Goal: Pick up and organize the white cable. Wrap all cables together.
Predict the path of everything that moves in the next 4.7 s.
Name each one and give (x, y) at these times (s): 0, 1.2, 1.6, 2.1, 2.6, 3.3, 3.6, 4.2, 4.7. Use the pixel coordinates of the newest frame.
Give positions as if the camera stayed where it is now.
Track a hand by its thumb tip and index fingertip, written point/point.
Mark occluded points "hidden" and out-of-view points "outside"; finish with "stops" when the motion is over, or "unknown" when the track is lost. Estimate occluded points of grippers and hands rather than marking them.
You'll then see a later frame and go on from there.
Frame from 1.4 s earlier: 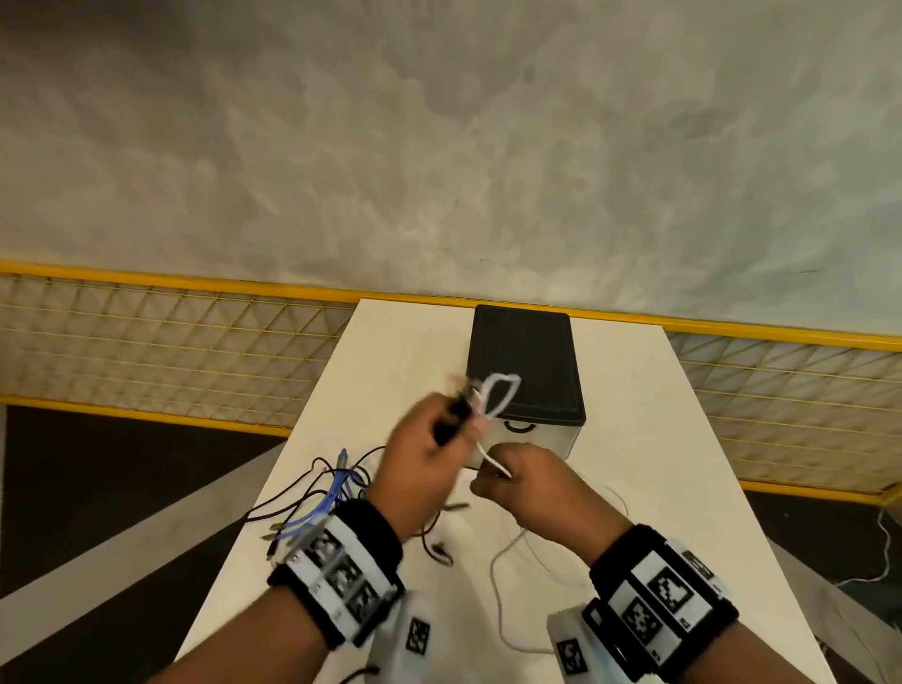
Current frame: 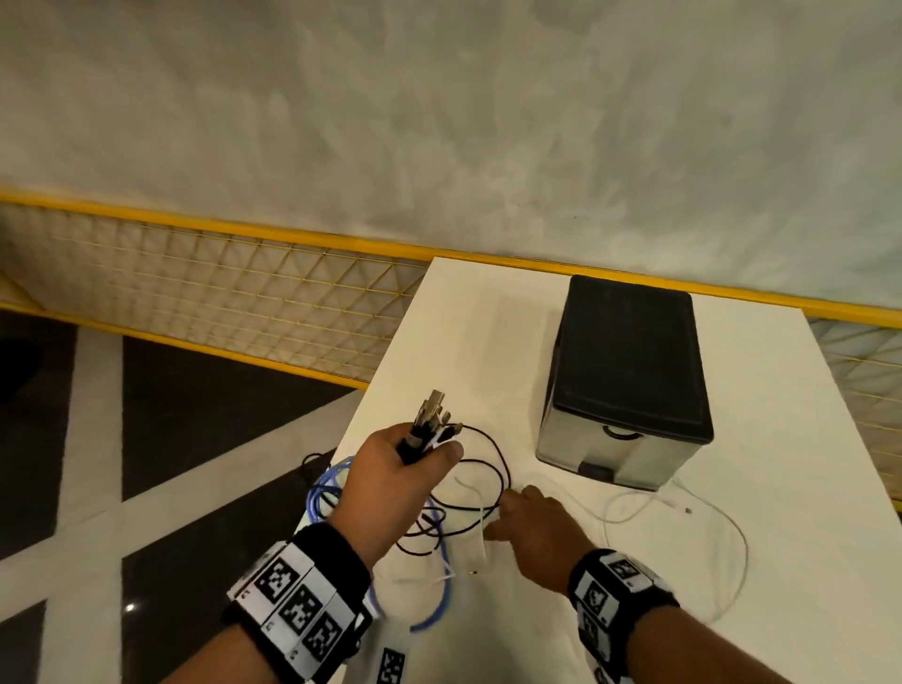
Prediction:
bundle of black, blue and white cables: (420, 458) (607, 436) (486, 381) (620, 463) (600, 528) (604, 433) (672, 426) (683, 432) (664, 444)
left hand: (456, 443)/(444, 471) (657, 412)/(630, 458) (523, 290)/(539, 332) (683, 517)/(693, 504) (621, 567)/(626, 554) (648, 382)/(636, 438) (807, 356)/(754, 374) (786, 425)/(772, 440) (692, 261)/(755, 361)
right hand: (520, 542)/(485, 536) (630, 503)/(630, 468) (581, 609)/(611, 616) (640, 564)/(637, 581) (642, 545)/(643, 547) (665, 535)/(663, 458) (616, 506)/(609, 426) (684, 504)/(645, 462) (645, 582)/(630, 587)

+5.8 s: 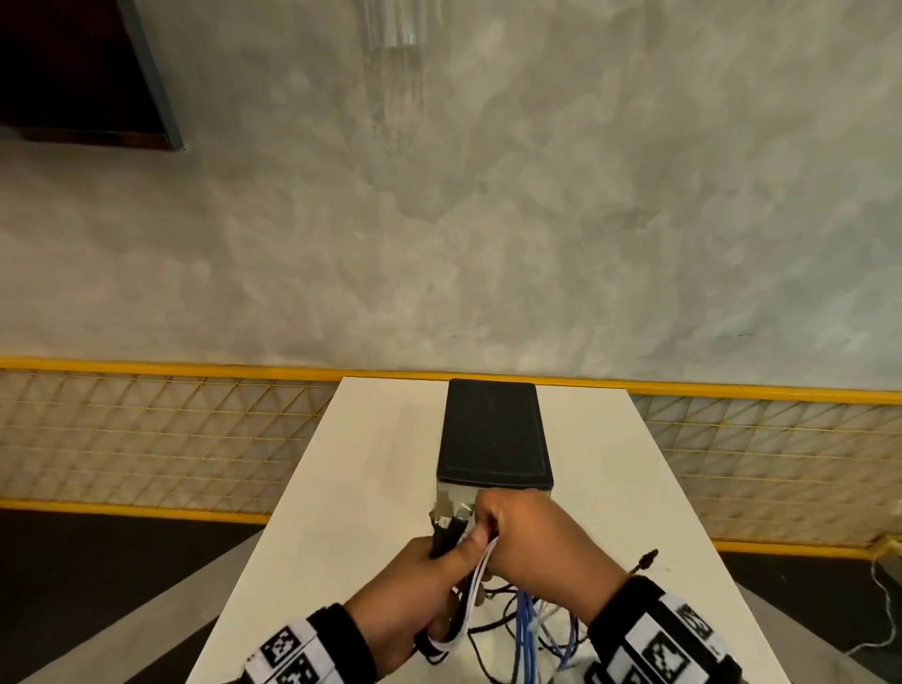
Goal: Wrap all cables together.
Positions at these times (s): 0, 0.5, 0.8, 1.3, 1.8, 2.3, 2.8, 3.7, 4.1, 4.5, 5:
bundle of black, blue and white cables: (465, 578) (472, 546) (467, 532) (464, 548) (467, 527) (459, 533) (454, 546) (464, 586) (461, 551) (444, 533) (451, 532)
left hand: (484, 525)/(486, 566) (474, 530)/(481, 538) (464, 489)/(466, 505) (496, 505)/(495, 511) (490, 489)/(492, 493) (473, 469)/(474, 490) (490, 497)/(485, 528) (482, 626)/(491, 591) (461, 537)/(450, 556) (477, 517)/(458, 543) (490, 516)/(489, 506)
right hand: (484, 551)/(487, 545) (489, 547)/(492, 522) (482, 531)/(482, 538) (476, 535)/(466, 503) (465, 582)/(467, 501) (461, 602)/(469, 570) (484, 603)/(485, 616) (476, 553)/(468, 544) (488, 575)/(494, 572) (463, 537)/(458, 530) (459, 611)/(452, 491)

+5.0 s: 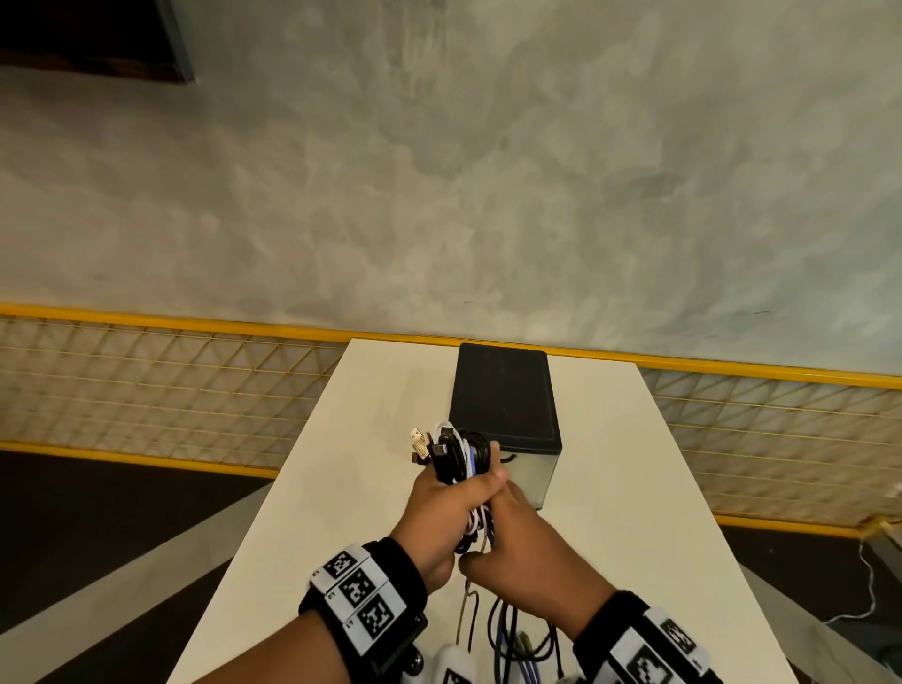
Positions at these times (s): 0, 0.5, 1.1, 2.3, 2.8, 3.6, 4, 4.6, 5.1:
bundle of black, blue and white cables: (464, 487) (462, 476) (464, 446) (470, 520) (476, 536) (491, 547) (480, 535) (448, 452) (463, 461)
left hand: (504, 473)/(502, 465) (484, 449)/(484, 456) (496, 400)/(476, 430) (492, 555)/(491, 535) (495, 577)/(490, 558) (515, 586)/(498, 558) (505, 560)/(509, 550) (461, 460)/(457, 455) (485, 475)/(482, 472)
right hand: (470, 560)/(466, 448) (465, 552)/(466, 484) (466, 566)/(472, 565) (484, 544)/(486, 534) (490, 550)/(484, 556) (505, 550)/(485, 554) (499, 532)/(506, 537) (549, 634)/(552, 540) (507, 494)/(508, 476)

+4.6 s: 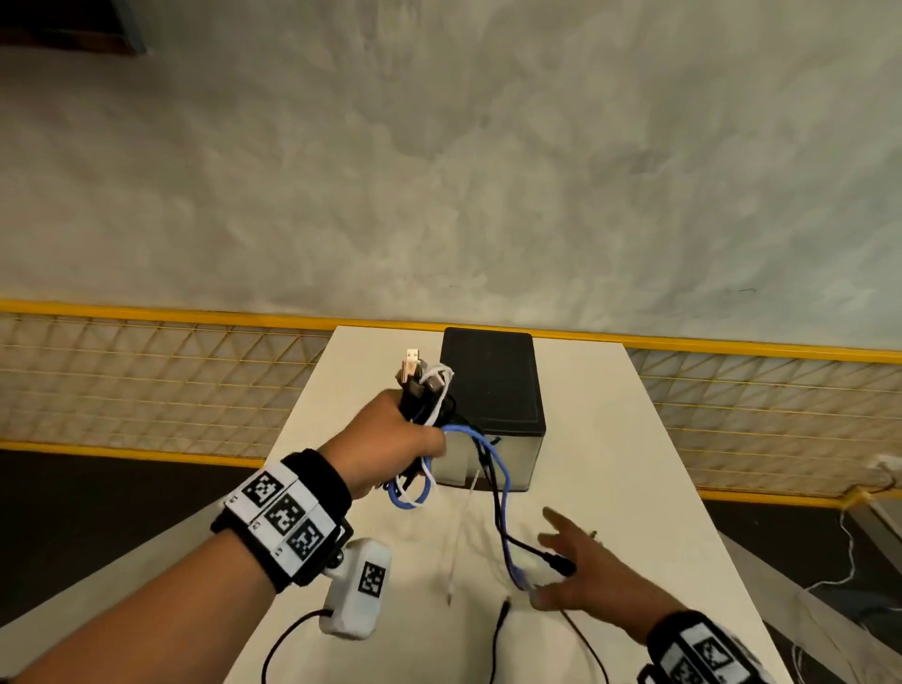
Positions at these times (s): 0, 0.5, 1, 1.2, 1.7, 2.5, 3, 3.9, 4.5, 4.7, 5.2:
bundle of black, blue and white cables: (426, 437) (441, 446) (464, 487) (479, 493) (476, 485) (450, 450) (416, 449) (440, 531) (473, 525) (474, 514) (449, 467)
left hand: (439, 444)/(435, 440) (461, 459)/(460, 456) (479, 495)/(496, 474) (510, 505)/(522, 468) (499, 500)/(514, 469) (483, 443)/(473, 453) (450, 454)/(446, 441) (453, 558)/(471, 548) (502, 558)/(512, 522) (491, 535)/(500, 514) (474, 472)/(476, 470)
right hand: (531, 612)/(536, 521) (487, 478)/(488, 459) (495, 448)/(499, 443) (498, 452)/(496, 441) (485, 464)/(468, 417) (453, 572)/(444, 538) (467, 618)/(448, 559) (467, 557)/(486, 526) (479, 518)/(455, 492) (495, 528)/(482, 464) (503, 473)/(503, 471)

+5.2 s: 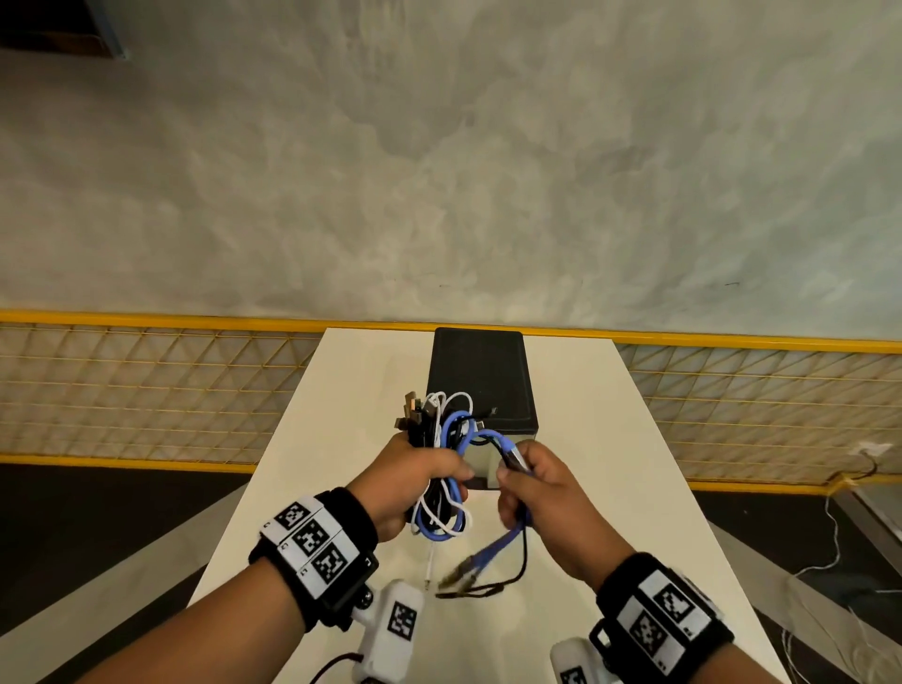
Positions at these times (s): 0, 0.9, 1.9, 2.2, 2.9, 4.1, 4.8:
bundle of black, blue and white cables: (443, 468) (475, 503) (439, 474) (446, 516) (468, 526) (462, 495) (456, 495)
left hand: (467, 473)/(470, 470) (512, 513)/(515, 485) (465, 493)/(480, 475) (458, 537)/(470, 525) (494, 553)/(501, 537) (489, 507)/(498, 491) (479, 506)/(487, 491)
right hand: (496, 473)/(496, 471) (494, 422)/(487, 438) (487, 562)/(488, 560) (496, 538)/(492, 522) (486, 540)/(483, 459) (481, 551)/(451, 456) (487, 559)/(454, 475)

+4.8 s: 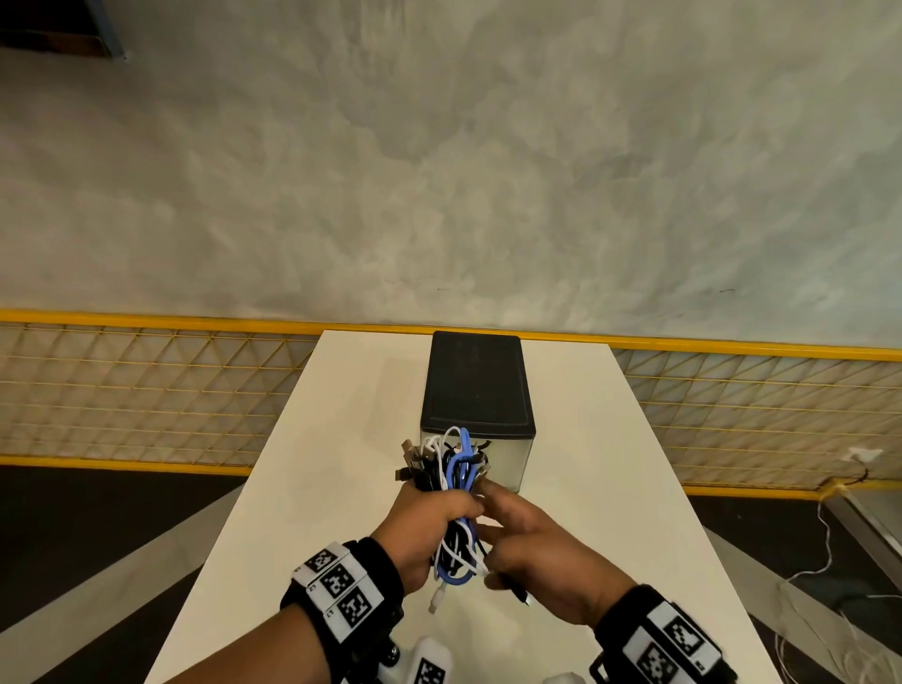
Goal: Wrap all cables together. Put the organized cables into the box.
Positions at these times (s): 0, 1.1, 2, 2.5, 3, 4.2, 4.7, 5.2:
bundle of black, blue and white cables: (454, 501) (474, 539) (464, 401) (475, 402) (480, 400) (490, 484) (470, 487) (466, 463)
translucent drawer of the black-topped box: (493, 461) (493, 461) (493, 461) (474, 442) (469, 500) (488, 511) (473, 502) (472, 478)
left hand: (477, 511)/(485, 496) (500, 571)/(521, 546) (445, 425)/(442, 413) (458, 423)/(461, 411) (460, 423)/(462, 413) (449, 494)/(458, 476) (481, 445)/(470, 441) (462, 413)/(484, 408)
right hand: (485, 566)/(452, 480) (453, 523)/(462, 478) (444, 518)/(451, 469) (442, 522)/(445, 480) (435, 587)/(446, 534) (444, 607)/(456, 594) (440, 573)/(433, 545) (444, 562)/(440, 530)

